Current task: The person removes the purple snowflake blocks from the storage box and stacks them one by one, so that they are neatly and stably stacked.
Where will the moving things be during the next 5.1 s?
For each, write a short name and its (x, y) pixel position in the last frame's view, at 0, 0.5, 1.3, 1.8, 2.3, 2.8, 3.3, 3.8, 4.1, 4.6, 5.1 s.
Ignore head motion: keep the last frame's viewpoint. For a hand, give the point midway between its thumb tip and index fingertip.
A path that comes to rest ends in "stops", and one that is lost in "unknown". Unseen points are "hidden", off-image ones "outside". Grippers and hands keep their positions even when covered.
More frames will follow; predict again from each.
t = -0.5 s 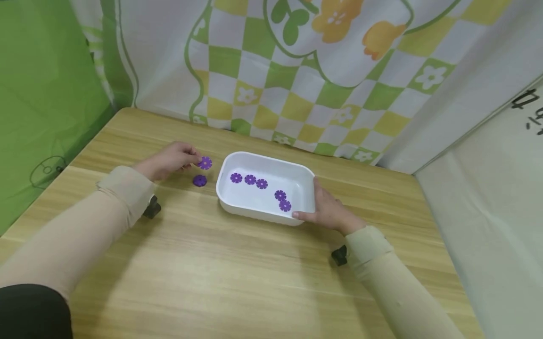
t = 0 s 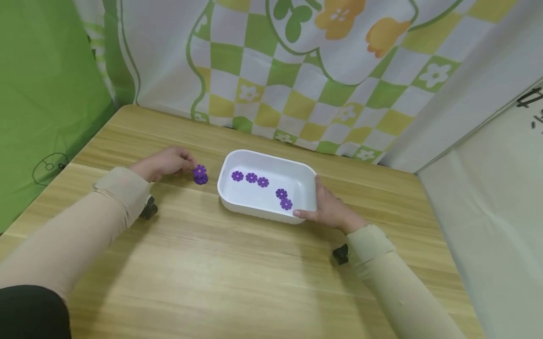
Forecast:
purple snowflake block: (238, 175) (238, 175) (238, 175) (238, 175) (238, 175) hidden hidden hidden hidden (253, 166) (246, 157)
left hand: (202, 168) (203, 172) (203, 174) (205, 168) (244, 156) (250, 171) (250, 174) (249, 177) (250, 175) (252, 165) (245, 156)

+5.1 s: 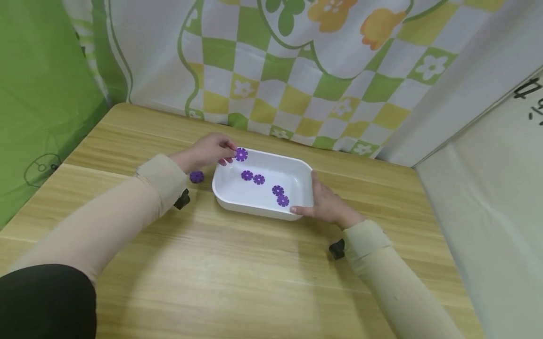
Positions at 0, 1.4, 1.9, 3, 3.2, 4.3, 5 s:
purple snowflake block: (241, 154) (197, 162) (195, 173) stops
left hand: (240, 153) (198, 160) (196, 170) (197, 172) (197, 173) (199, 163) (248, 146)

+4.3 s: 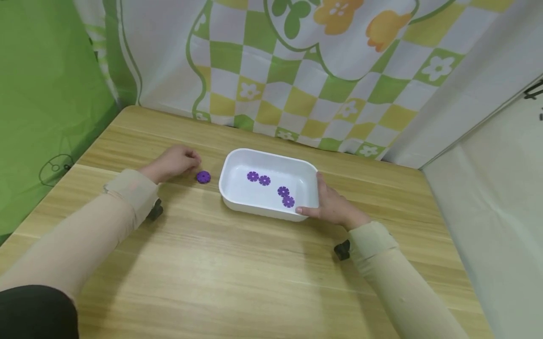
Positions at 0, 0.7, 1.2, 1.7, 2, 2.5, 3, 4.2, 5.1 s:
purple snowflake block: (253, 176) (253, 176) (253, 176) (252, 180) (252, 182) hidden hidden (240, 153) (204, 161)
left hand: (206, 164) (254, 147) (259, 167) (257, 174) (257, 175) (256, 182) (257, 179) (240, 151) (207, 157)

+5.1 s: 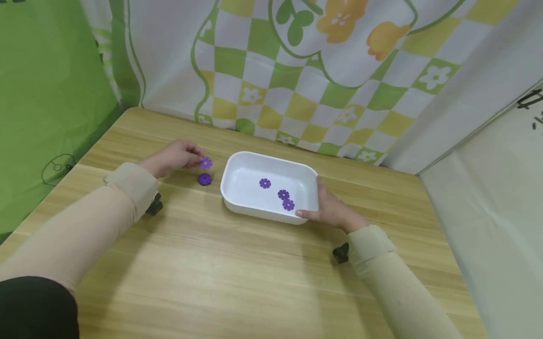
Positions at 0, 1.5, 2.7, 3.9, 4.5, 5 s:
purple snowflake block: (205, 163) (205, 178) hidden hidden (205, 176) (205, 176)
left hand: (209, 160) (209, 172) (269, 145) (272, 180) stops

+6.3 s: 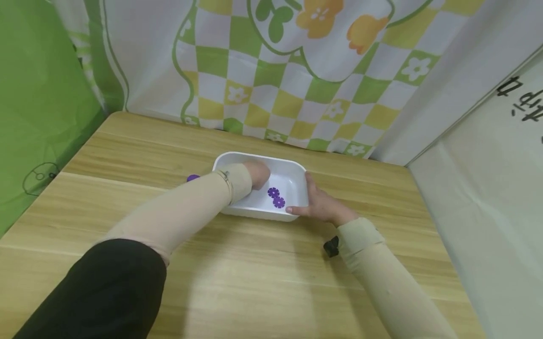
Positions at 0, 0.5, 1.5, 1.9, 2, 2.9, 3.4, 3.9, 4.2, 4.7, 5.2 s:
purple snowflake block: hidden hidden hidden (251, 191) (253, 188) (245, 160) (227, 151) (197, 153) (192, 167) (192, 175) (193, 177)
left hand: (262, 182) (258, 184) (253, 189) (258, 187) (260, 184) (246, 158) (228, 148) (199, 151) (195, 162) (194, 170) (196, 172)

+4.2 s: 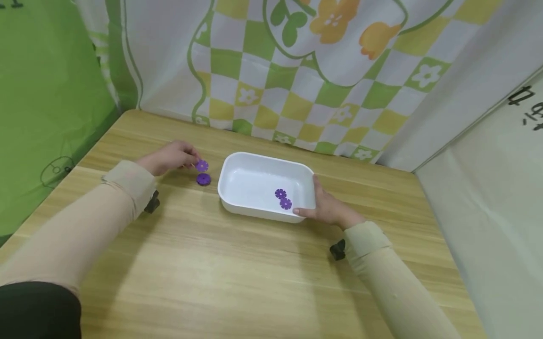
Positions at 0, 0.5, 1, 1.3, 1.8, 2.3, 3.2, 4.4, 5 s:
purple snowflake block: (202, 166) (202, 174) (203, 176) (203, 178) (203, 178) (203, 178) (203, 178) (203, 178) hidden
purple snowflake block: (281, 194) (281, 194) (281, 194) (281, 194) (281, 194) (281, 194) (281, 194) (283, 193) (280, 182)
left hand: (205, 161) (204, 169) (206, 171) (205, 173) (209, 164) (257, 140) (295, 175) (284, 191) (283, 177)

